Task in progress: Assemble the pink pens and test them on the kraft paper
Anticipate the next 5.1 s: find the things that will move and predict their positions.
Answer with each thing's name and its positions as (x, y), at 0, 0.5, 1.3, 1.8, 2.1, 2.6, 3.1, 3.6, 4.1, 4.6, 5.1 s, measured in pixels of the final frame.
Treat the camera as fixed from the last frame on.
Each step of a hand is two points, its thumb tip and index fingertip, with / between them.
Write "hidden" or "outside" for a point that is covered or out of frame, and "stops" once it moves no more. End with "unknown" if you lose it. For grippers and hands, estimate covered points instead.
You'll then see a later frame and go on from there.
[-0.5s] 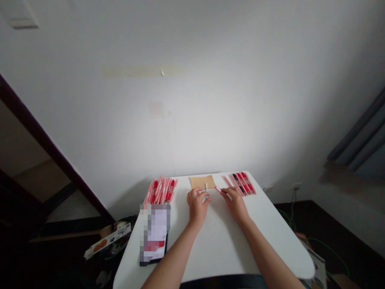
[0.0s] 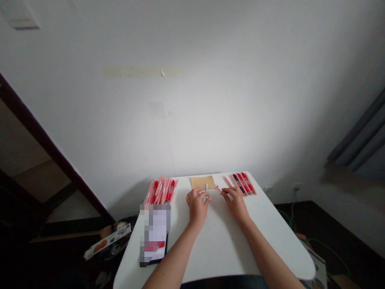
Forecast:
white pen refill: (206, 189) (206, 191) (207, 191) (209, 193) (211, 194) (213, 194) (213, 195) (214, 195) (216, 192) stops

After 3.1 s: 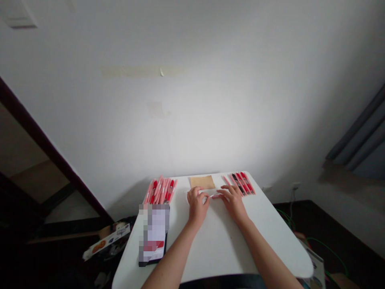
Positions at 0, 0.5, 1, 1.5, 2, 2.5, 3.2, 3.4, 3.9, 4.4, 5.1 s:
left hand: (208, 197)/(209, 197) (209, 197)/(209, 196) (204, 199)/(203, 196) (203, 198)/(204, 198) (203, 198)/(203, 199) (201, 196)/(202, 196) (202, 196)/(204, 196) (203, 196)/(205, 196) (203, 195)/(205, 195) (199, 195)/(199, 192) (199, 194)/(197, 196)

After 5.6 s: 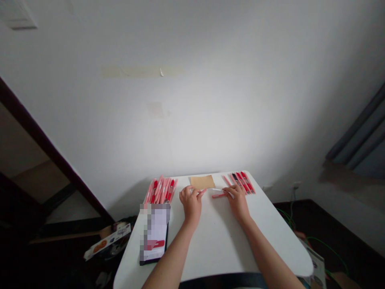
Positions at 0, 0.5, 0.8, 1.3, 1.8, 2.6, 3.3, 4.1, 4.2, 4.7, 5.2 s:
pink pen body: (219, 196) (218, 197) (218, 196) (216, 196) (216, 196) (218, 196) (218, 194) (224, 189) (224, 188) (217, 193) (215, 195)
left hand: (202, 192)/(201, 192) (203, 193)/(202, 192) (203, 194)/(204, 193) (209, 196)/(209, 196) (209, 196)/(209, 196) (207, 193)/(205, 192) (205, 192)/(203, 192) (204, 193)/(203, 191) (204, 193)/(203, 192) (206, 194)/(206, 193) (207, 195)/(207, 195)
right hand: (225, 190)/(222, 190) (225, 191)/(222, 191) (224, 192)/(220, 191) (220, 194)/(216, 194) (219, 194)/(215, 195) (222, 194)/(219, 188) (221, 193)/(218, 192) (227, 189)/(224, 188) (227, 189)/(224, 188) (222, 193)/(218, 191) (221, 194)/(216, 192)

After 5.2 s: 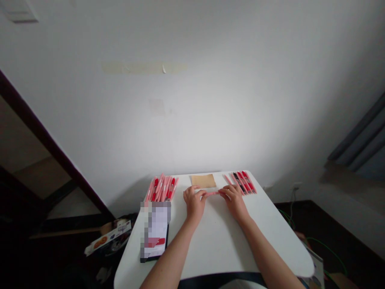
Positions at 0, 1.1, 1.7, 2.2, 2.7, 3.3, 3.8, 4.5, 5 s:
right hand: (221, 193)/(217, 191) (221, 193)/(219, 192) (221, 193)/(220, 187) (222, 191)/(219, 191) (221, 193)/(220, 192) (223, 191)/(220, 189) (223, 191)/(222, 185) (223, 191)/(221, 189) (222, 192)/(221, 188)

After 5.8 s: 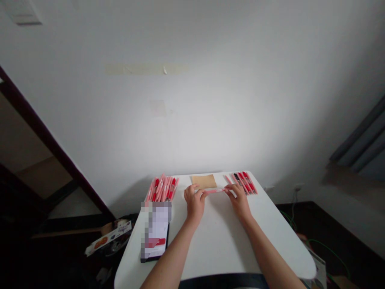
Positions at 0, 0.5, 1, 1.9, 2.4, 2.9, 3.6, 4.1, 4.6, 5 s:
pink pen body: (216, 190) (216, 190) (216, 193) (217, 191) (221, 192) (232, 196) (232, 196) (233, 196) (233, 196) (235, 193)
left hand: (206, 193)/(206, 192) (204, 192)/(205, 191) (205, 193)/(205, 192) (207, 192)/(207, 191) (213, 196)/(212, 194) (213, 200)/(211, 196) (210, 201)/(210, 196) (211, 201)/(208, 191) (211, 200)/(211, 194) (205, 197)/(203, 190)
right hand: (226, 190)/(225, 188) (225, 191)/(224, 187) (225, 191)/(224, 192) (227, 189)/(227, 191) (234, 185)/(230, 187) (248, 182)/(240, 191) (249, 184)/(243, 193) (249, 183)/(242, 192) (251, 183)/(244, 192) (245, 182)/(239, 180)

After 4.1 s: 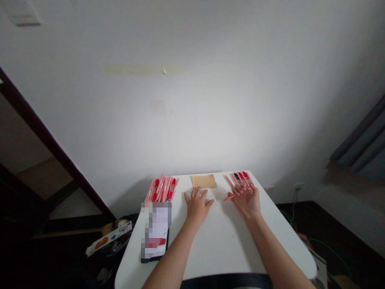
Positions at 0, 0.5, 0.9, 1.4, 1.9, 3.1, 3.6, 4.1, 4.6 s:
pink pen body: (233, 196) (233, 195) (236, 192) (235, 188) (229, 190) (227, 193) stops
kraft paper sheet: (204, 181) (207, 185) (208, 186) (214, 192) (216, 194) stops
right hand: (249, 183)/(242, 192) (251, 183)/(244, 192) (245, 181)/(239, 180) (244, 181)/(234, 180) (228, 187)/(227, 191) (220, 194)/(217, 192) (218, 196)/(216, 197) stops

